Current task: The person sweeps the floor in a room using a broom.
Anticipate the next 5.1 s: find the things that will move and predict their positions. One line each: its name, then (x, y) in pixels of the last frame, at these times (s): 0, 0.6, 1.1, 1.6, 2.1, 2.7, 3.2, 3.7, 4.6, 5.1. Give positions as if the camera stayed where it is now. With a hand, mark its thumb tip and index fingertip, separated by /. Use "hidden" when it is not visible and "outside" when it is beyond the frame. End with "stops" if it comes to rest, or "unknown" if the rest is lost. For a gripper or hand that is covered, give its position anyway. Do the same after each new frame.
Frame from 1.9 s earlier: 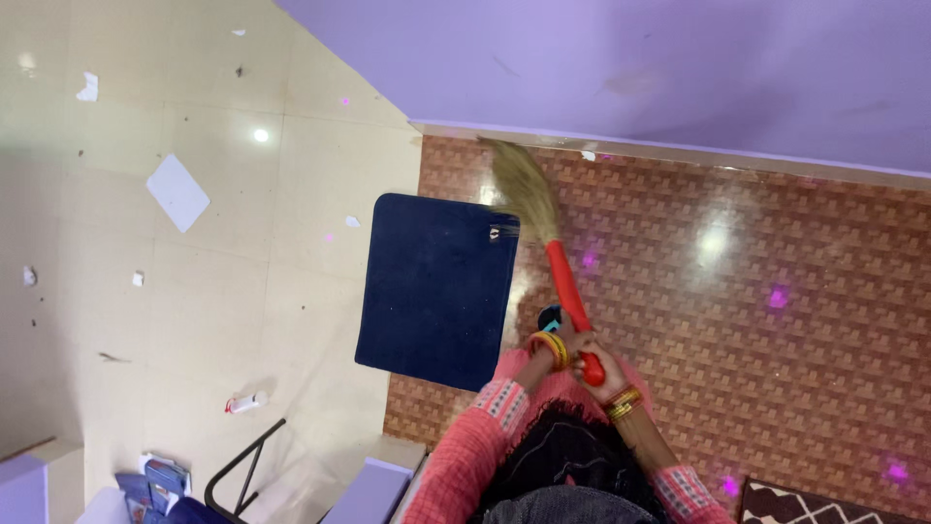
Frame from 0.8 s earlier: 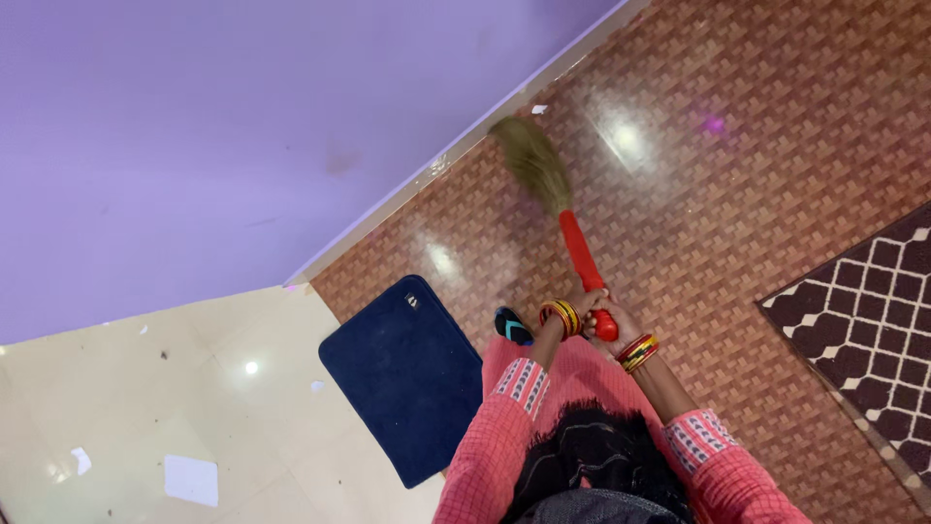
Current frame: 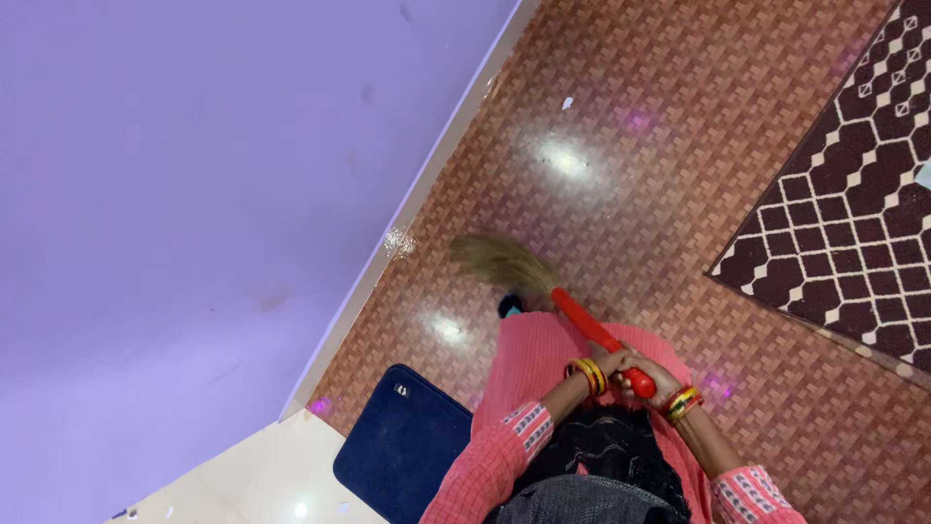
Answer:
grass broom with red handle: (560, 295) (528, 166) (577, 62) (617, 142) (530, 231) (602, 79) (623, 87) (763, 19) outside (825, 21)
left hand: (636, 341)/(633, 358) (586, 253)/(564, 238) (604, 138)/(598, 139) (568, 253)/(564, 258) (476, 278)/(462, 281) (532, 157)/(529, 160) (580, 136)/(560, 148) (713, 115)/(699, 126) (822, 59)/(800, 72) (860, 75)/(842, 91)
right hand: (617, 358)/(616, 342) (568, 272)/(577, 239) (581, 149)/(597, 137) (535, 246)/(542, 243) (453, 252)/(447, 250) (495, 149)/(513, 152) (554, 110)/(548, 113) (669, 116)/(691, 115) (793, 62)/(793, 63) (825, 84)/(821, 91)

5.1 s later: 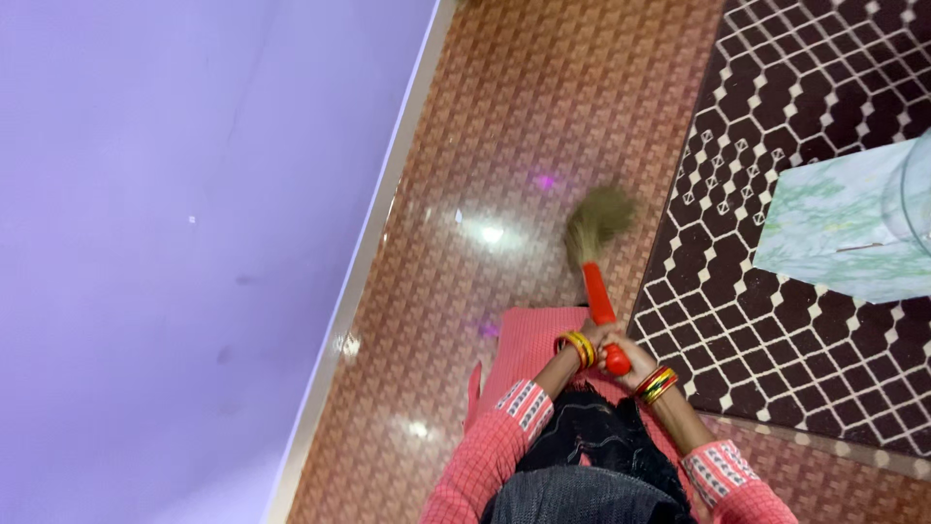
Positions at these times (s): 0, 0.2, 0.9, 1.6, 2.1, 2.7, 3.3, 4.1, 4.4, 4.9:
grass broom with red handle: (591, 269) (563, 232) (584, 306) (514, 276) (538, 134) (443, 217) (492, 54) outside outside outside
left hand: (628, 315)/(623, 320) (618, 307)/(609, 306) (685, 318)/(689, 338) (608, 270)/(619, 280) (605, 179)/(605, 204) (522, 204)/(521, 227) (543, 107)/(531, 119) (546, 10)/(536, 29) outside/(522, 7) outside
right hand: (604, 328)/(602, 333) (610, 336)/(606, 316) (685, 340)/(673, 335) (629, 298)/(606, 285) (589, 204)/(589, 194) (524, 219)/(516, 219) (538, 148)/(539, 141) (527, 31)/(533, 29) outside/(528, 0) outside

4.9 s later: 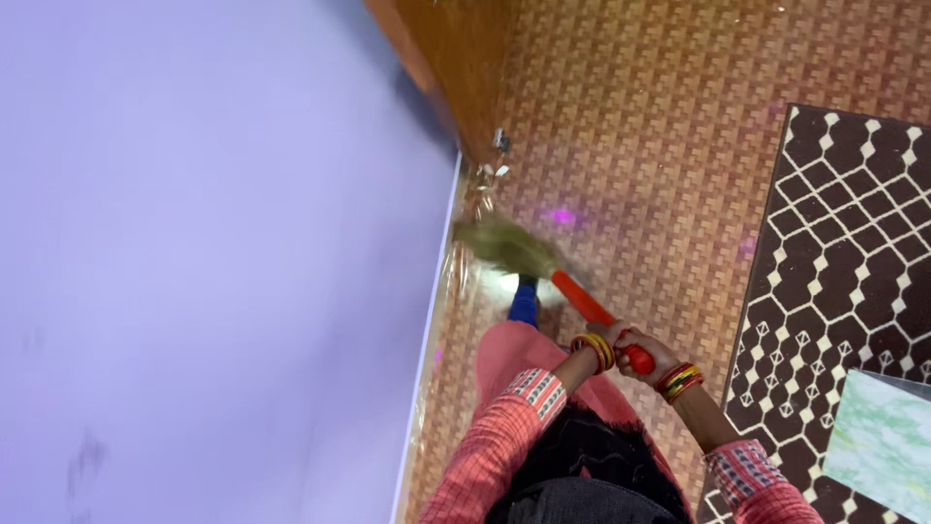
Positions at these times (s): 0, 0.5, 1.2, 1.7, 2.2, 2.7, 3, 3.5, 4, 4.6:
grass broom with red handle: (560, 278) (579, 137) (650, 140) (560, 268) (571, 96) (619, 271) (590, 166) (691, 193) (686, 124) (857, 113)
left hand: (628, 314)/(624, 328) (606, 231)/(589, 222) (626, 256)/(612, 240) (533, 327)/(519, 318) (537, 199)/(530, 185) (552, 310)/(547, 301) (544, 227)/(535, 222) (602, 259)/(604, 245) (662, 177)/(651, 176) (829, 182)/(802, 183)
right hand: (615, 339)/(616, 333) (581, 262)/(599, 235) (592, 264)/(610, 247) (499, 319)/(499, 320) (509, 200)/(525, 191) (529, 287)/(535, 286) (514, 222)/(530, 220) (564, 248)/(576, 248) (617, 182)/(629, 180) (779, 183)/(780, 183)

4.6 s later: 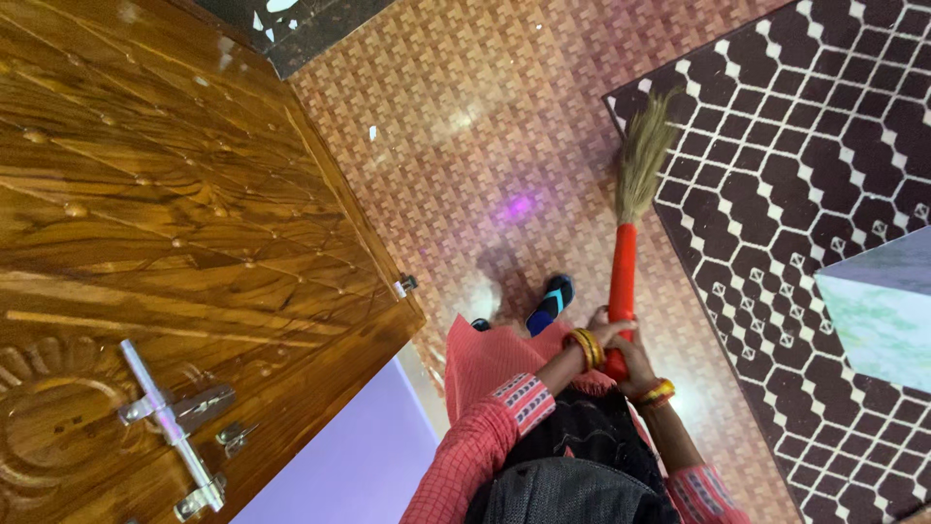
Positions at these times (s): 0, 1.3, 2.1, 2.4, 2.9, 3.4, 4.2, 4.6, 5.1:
grass broom with red handle: (626, 230) (624, 43) outside outside outside outside outside outside outside
left hand: (641, 315)/(627, 301) (723, 116)/(703, 134) (802, 25)/(755, 56) outside outside outside outside outside outside
right hand: (604, 341)/(610, 315) (711, 149)/(699, 125) (803, 40)/(790, 27) outside outside outside outside outside outside

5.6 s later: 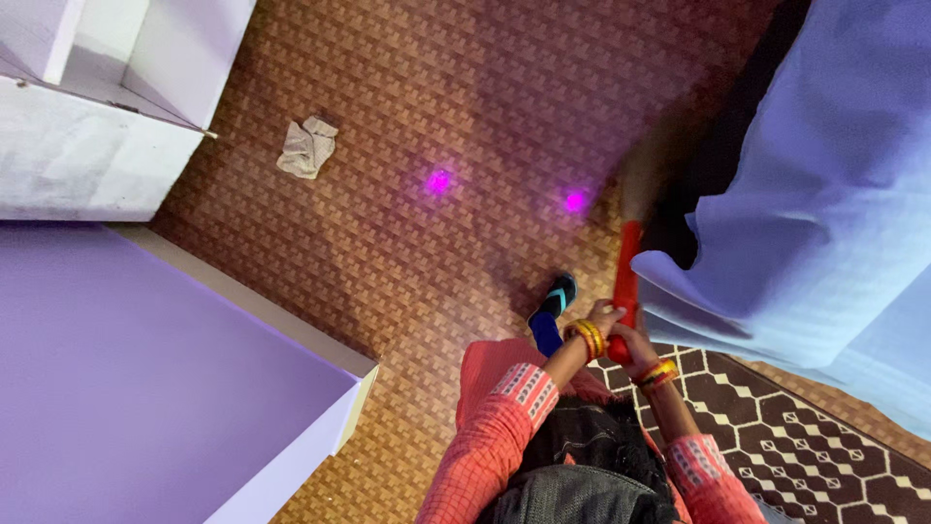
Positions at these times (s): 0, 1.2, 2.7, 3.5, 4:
grass broom with red handle: (631, 229) (578, 81) outside outside outside
left hand: (629, 303)/(620, 295) (634, 141)/(628, 153) outside outside outside
right hand: (607, 328)/(618, 304) (618, 163)/(617, 144) outside outside outside

